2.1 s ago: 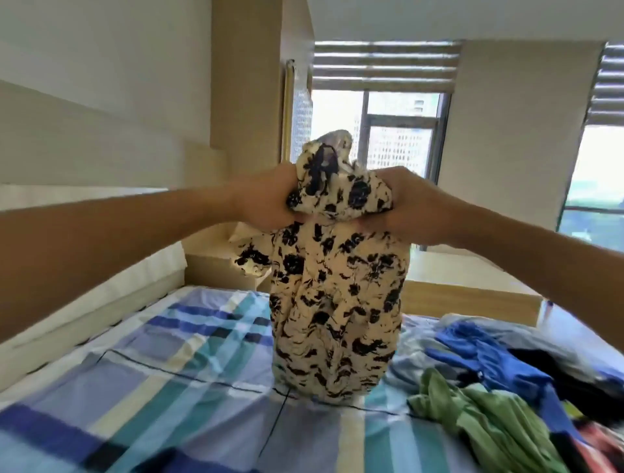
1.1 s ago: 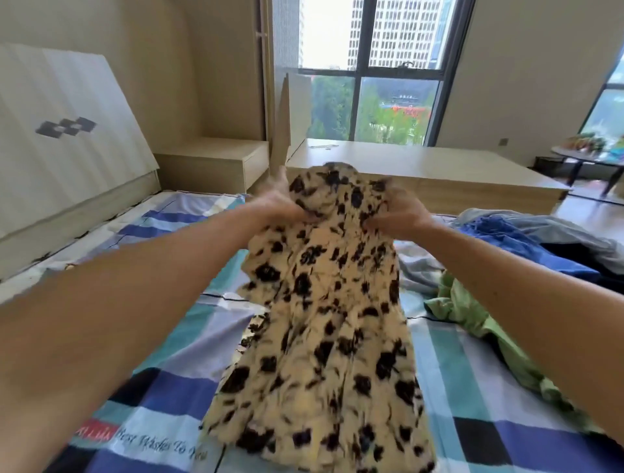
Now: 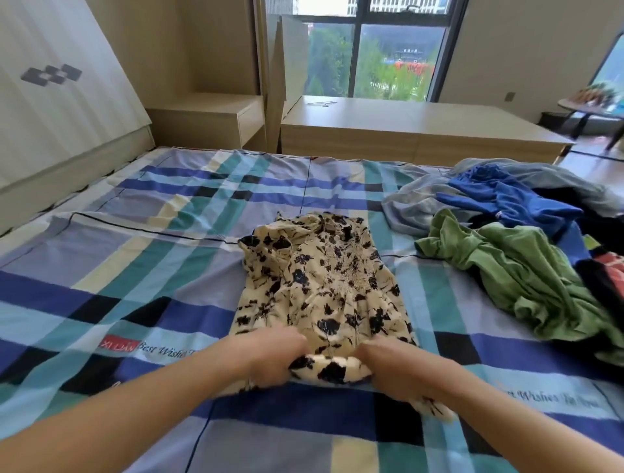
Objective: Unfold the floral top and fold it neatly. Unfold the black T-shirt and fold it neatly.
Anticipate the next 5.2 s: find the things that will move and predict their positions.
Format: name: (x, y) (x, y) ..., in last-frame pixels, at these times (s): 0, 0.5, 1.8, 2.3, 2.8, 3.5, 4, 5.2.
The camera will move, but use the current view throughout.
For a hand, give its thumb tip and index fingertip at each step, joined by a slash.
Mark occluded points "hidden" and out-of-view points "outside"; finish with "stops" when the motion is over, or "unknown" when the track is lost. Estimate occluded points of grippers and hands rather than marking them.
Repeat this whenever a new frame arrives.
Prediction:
cream floral top: (324, 307) (334, 377) (314, 349) (321, 348) (315, 351) outside (229, 342) (229, 342)
left hand: (284, 367)/(294, 374) (269, 327)/(292, 323) (260, 330)/(229, 330) (297, 330)/(278, 323) (290, 345)/(274, 343) (20, 297)/(32, 296) (9, 294)/outside (359, 320)/(349, 289)
right hand: (378, 366)/(359, 372) (393, 330)/(394, 330) (367, 343)/(413, 314) (351, 341)/(372, 338) (338, 364)/(353, 339) (98, 309)/(128, 290) (95, 297)/(155, 254) (408, 307)/(433, 268)

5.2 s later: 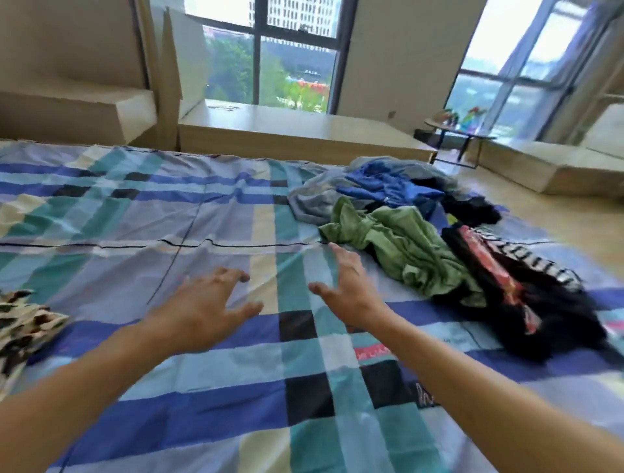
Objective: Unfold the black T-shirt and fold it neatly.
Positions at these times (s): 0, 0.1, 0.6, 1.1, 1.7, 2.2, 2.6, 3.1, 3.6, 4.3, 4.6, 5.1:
black T-shirt with red lettering: (449, 245) (449, 245) (542, 294) (521, 279) (415, 340) (291, 362) (277, 396) (280, 416) (349, 404) (311, 388) (307, 382) (266, 331)
left hand: (260, 300)/(250, 273) (274, 319)/(263, 290) (279, 347)/(273, 327) (294, 341)/(285, 313) (283, 313)/(287, 304) (118, 214)/(129, 205) (144, 334)/(136, 287) (245, 327)/(236, 324) (327, 380)/(293, 369) (251, 282)/(239, 270) (226, 301)/(210, 280) (162, 128)/(172, 115)
right hand: (311, 283)/(332, 243) (352, 292)/(373, 259) (470, 292)/(481, 284) (413, 244)/(410, 231) (329, 275)/(322, 251) (299, 351)/(311, 346) (290, 322)/(298, 321) (323, 328)/(307, 305) (376, 278)/(375, 274) (356, 280)/(374, 281) (366, 265)/(389, 266) (401, 169)/(406, 171)

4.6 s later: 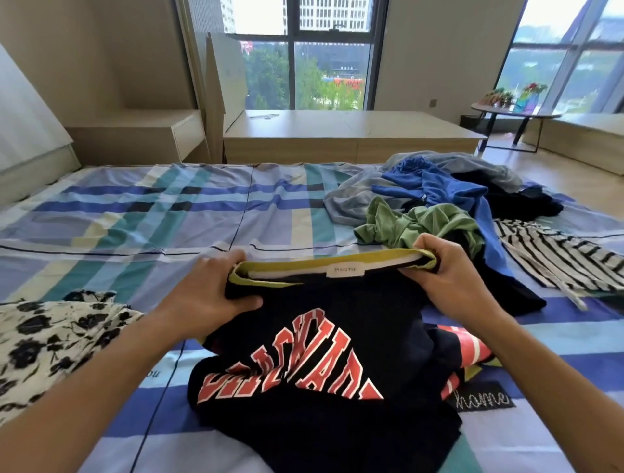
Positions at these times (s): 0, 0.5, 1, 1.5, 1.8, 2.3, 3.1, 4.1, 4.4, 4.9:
black T-shirt with red lettering: (331, 375) (298, 330) (269, 312) (236, 218) (266, 90) outside (256, 334) (272, 335) (281, 330) (289, 344)
left hand: (265, 302)/(251, 284) (207, 157)/(214, 146) (221, 72)/(219, 53) outside outside unknown
right hand: (395, 268)/(418, 269) (427, 173)/(431, 174) (293, 251)/(270, 241) (378, 21)/(387, 30) outside unknown

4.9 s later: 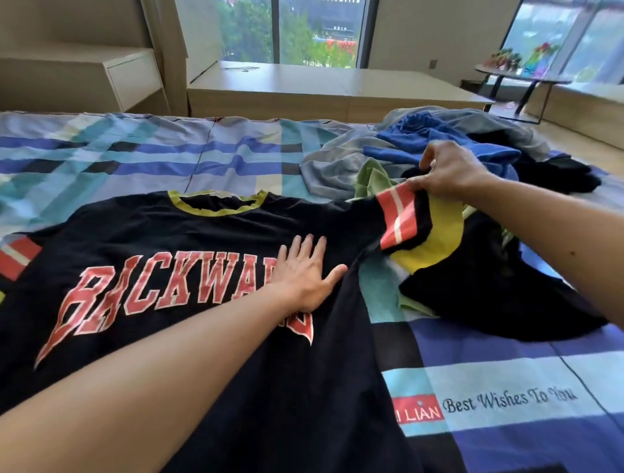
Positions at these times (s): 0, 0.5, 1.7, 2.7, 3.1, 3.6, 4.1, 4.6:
black T-shirt with red lettering: (234, 375) (245, 373) (223, 354) (228, 356) (226, 355) (230, 357) (218, 359) (191, 351)
left hand: (343, 266)/(322, 235) (357, 252)/(336, 215) (217, 198)/(239, 212) (250, 202)/(243, 223) (262, 215)/(255, 216) (226, 196)/(216, 191) (222, 260)/(211, 231) outside
right hand: (399, 182)/(419, 169) (423, 201)/(421, 189) (274, 166)/(284, 174) (331, 259)/(331, 230) (332, 199)/(329, 202) (339, 251)/(342, 222) (273, 261)/(280, 231) (41, 268)/(60, 225)

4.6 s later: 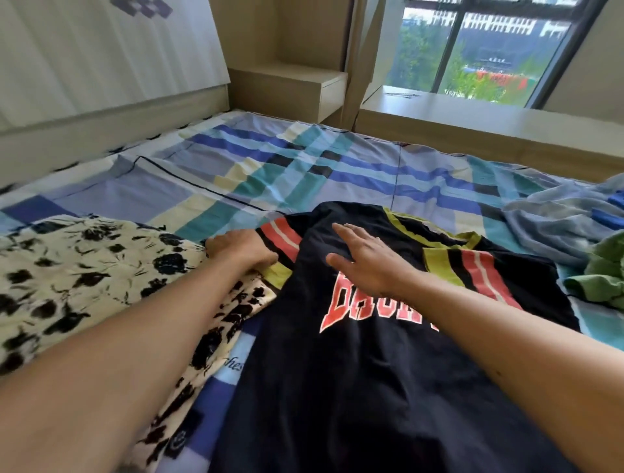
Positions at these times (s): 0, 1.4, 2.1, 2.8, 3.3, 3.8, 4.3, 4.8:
black T-shirt with red lettering: (390, 361) (385, 361) (396, 366) (419, 343) (455, 438) outside (481, 444) outside
left hand: (271, 257)/(244, 244) (372, 277)/(369, 238) (387, 235)/(393, 206) (403, 177)/(405, 175) (420, 297)/(403, 288) outside outside (393, 472)/outside
right hand: (327, 252)/(335, 220) (410, 274)/(445, 232) (485, 276)/(504, 232) (538, 214)/(534, 208) outside outside outside outside

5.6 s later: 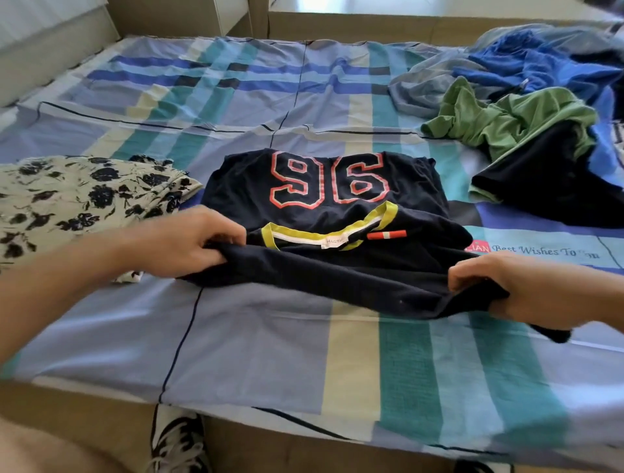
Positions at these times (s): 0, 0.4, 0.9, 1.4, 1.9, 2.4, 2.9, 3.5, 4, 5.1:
black T-shirt with red lettering: (327, 244) (329, 286) (333, 288) (335, 287) (336, 298) (339, 304) (339, 304) (343, 269) stops
left hand: (220, 257)/(230, 263) (238, 320)/(242, 310) (264, 243)/(273, 229) (242, 226)/(261, 222) (238, 325)/(242, 317) (283, 250)/(272, 240) (233, 215)/(229, 200) (303, 183)/(294, 163) (433, 383)/(447, 316) (488, 302)/(491, 303)
right hand: (495, 307)/(468, 305) (464, 345)/(439, 323) (398, 254)/(399, 211) (392, 222)/(406, 208) (458, 341)/(453, 325) (410, 272)/(419, 265) (420, 209)/(439, 181) (428, 182)/(453, 143) (423, 212)/(439, 179) (443, 196)/(438, 167)

